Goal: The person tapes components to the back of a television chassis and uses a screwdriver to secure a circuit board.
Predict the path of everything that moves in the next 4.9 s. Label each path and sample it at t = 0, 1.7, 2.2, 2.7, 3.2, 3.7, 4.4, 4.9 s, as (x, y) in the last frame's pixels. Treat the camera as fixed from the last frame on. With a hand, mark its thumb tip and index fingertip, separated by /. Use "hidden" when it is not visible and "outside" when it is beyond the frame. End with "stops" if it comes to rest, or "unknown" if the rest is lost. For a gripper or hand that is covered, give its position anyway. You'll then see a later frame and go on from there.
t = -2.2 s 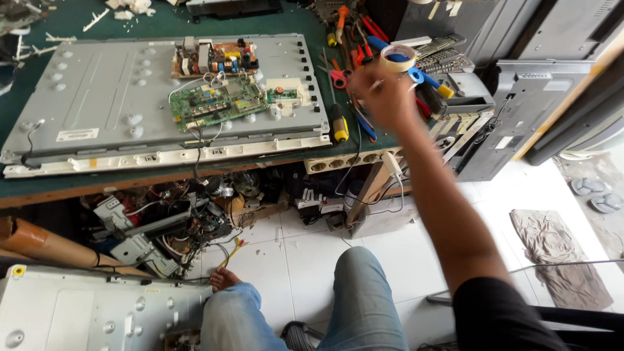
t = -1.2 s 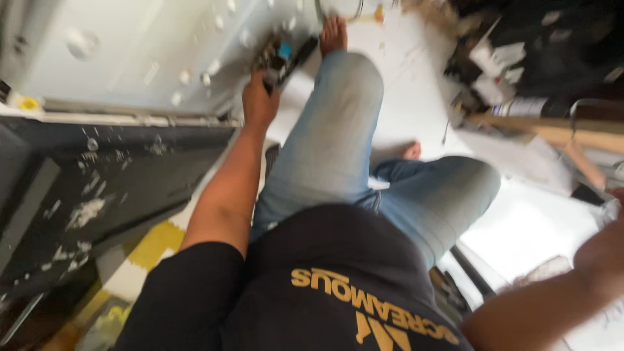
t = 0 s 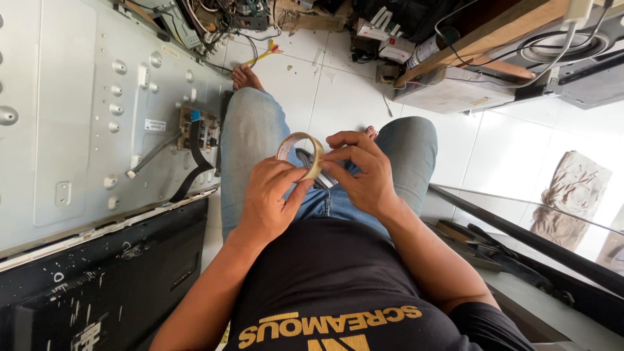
roll of masking tape: (299, 156) hidden (297, 156) (288, 172) (285, 144) (288, 150) (305, 153) outside
thin cutter blade: hidden hidden hidden hidden (482, 111) (304, 134) (340, 101) outside
small piece of masking tape: hidden hidden hidden hidden hidden hidden (318, 86) outside
right hand: (322, 168)/(326, 158) outside outside outside (479, 94)/(464, 104) (341, 143)/(331, 148) (365, 117)/(361, 116) outside

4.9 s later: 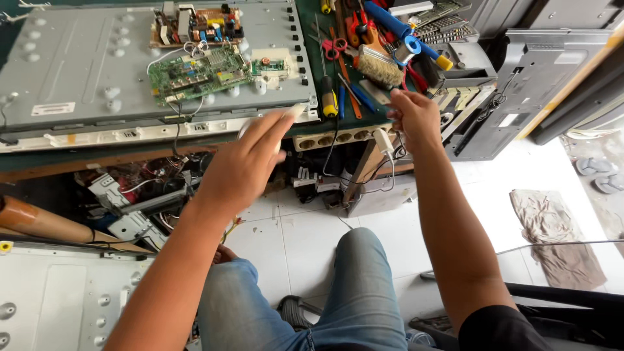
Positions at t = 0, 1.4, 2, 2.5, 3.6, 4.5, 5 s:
small piece of masking tape: (294, 111) (232, 289) (315, 283) (239, 304) (170, 345) stops
black ribbon cable with blue tip: hidden hidden (189, 323) (189, 336) (182, 339) stops
left hand: (282, 156)/(291, 121) (203, 335)/(184, 280) (195, 335)/(174, 337) (185, 349)/outside outside/(175, 347) outside/(180, 347) outside/(181, 348)
right hand: (394, 98)/(391, 102) (238, 288)/(225, 274) (315, 286)/(311, 272) (241, 312)/(241, 304) (172, 344)/(176, 342) (175, 345)/(182, 342) (175, 345)/(177, 331)

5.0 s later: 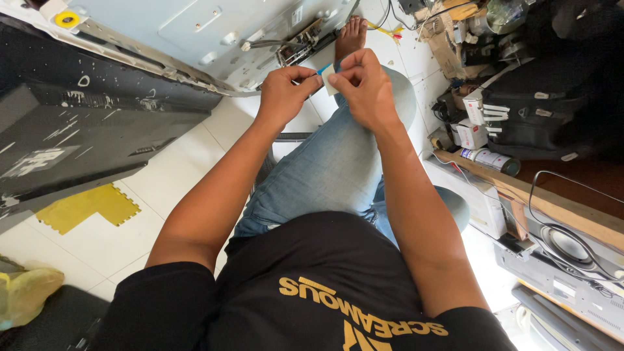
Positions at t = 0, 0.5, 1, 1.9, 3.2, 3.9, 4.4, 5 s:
small piece of masking tape: (329, 80) (328, 80) (329, 79) (328, 78) (322, 74) (317, 66) (317, 68) (319, 71)
black ribbon cable with blue tip: (317, 75) (318, 77) (319, 78) (320, 80) (316, 89) stops
left hand: (321, 85)/(321, 84) (321, 86)/(322, 87) (322, 85)/(322, 86) (321, 87)/(324, 88) (316, 84)/(319, 87) (311, 76)/(314, 80) (310, 77)/(295, 67) (313, 79)/(314, 72)

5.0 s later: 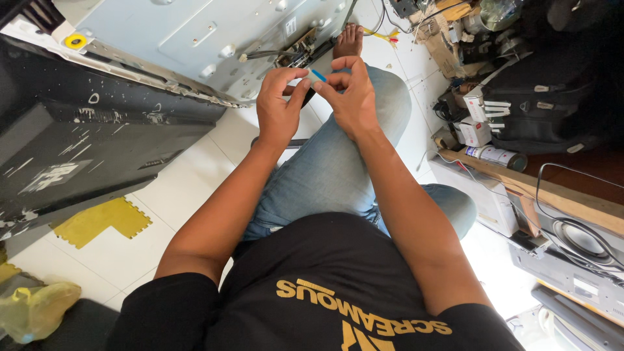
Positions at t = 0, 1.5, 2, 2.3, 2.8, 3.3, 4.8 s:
black ribbon cable with blue tip: (307, 93) (301, 99) (295, 90) (298, 84) (304, 89) (306, 91) (311, 92)
left hand: (306, 86)/(307, 79) (309, 88)/(308, 92) (298, 80)/(298, 77) (299, 75)/(295, 71) (307, 82)/(300, 77) (310, 84)/(303, 77) (305, 93)/(311, 96)
right hand: (317, 90)/(335, 75) (313, 94)/(329, 77) (314, 86)/(332, 73) (309, 89)/(311, 81) (315, 87)/(316, 83) stops

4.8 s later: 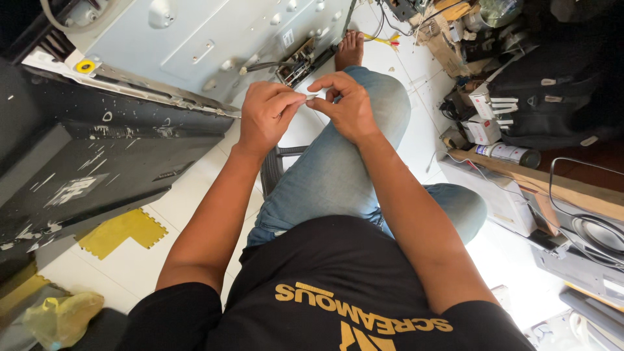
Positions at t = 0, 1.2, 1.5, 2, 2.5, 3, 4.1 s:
small piece of masking tape: (310, 98) (305, 98) (301, 95) (261, 78) hidden hidden hidden
black ribbon cable with blue tip: (307, 99) (298, 104) (296, 106) (271, 90) (263, 97) (285, 106) (288, 68)
left hand: (301, 101)/(306, 103) (304, 104)/(302, 102) (302, 104)/(295, 98) (282, 101)/(281, 100) (265, 95)/(262, 94) (289, 111)/(287, 112) (289, 80)/(274, 68)
right hand: (310, 107)/(312, 94) (323, 89)/(324, 83) (308, 109)/(314, 91) (328, 94)/(335, 78) (341, 92)/(346, 82) (339, 93)/(341, 82) (338, 90)/(339, 79)

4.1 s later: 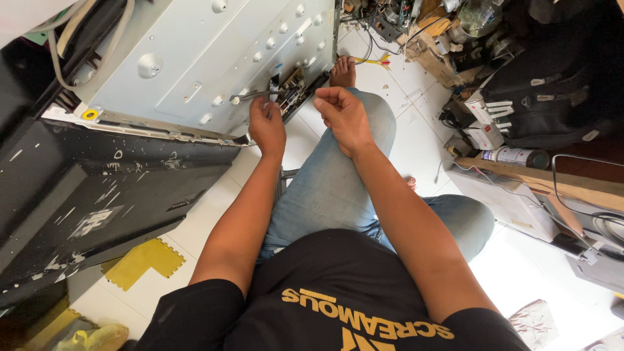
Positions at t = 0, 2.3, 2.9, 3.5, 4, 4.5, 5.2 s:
left hand: (275, 103)/(261, 94) outside outside outside outside outside outside
right hand: (316, 107)/(318, 97) (437, 130)/(426, 135) (593, 134)/(596, 120) outside outside outside outside

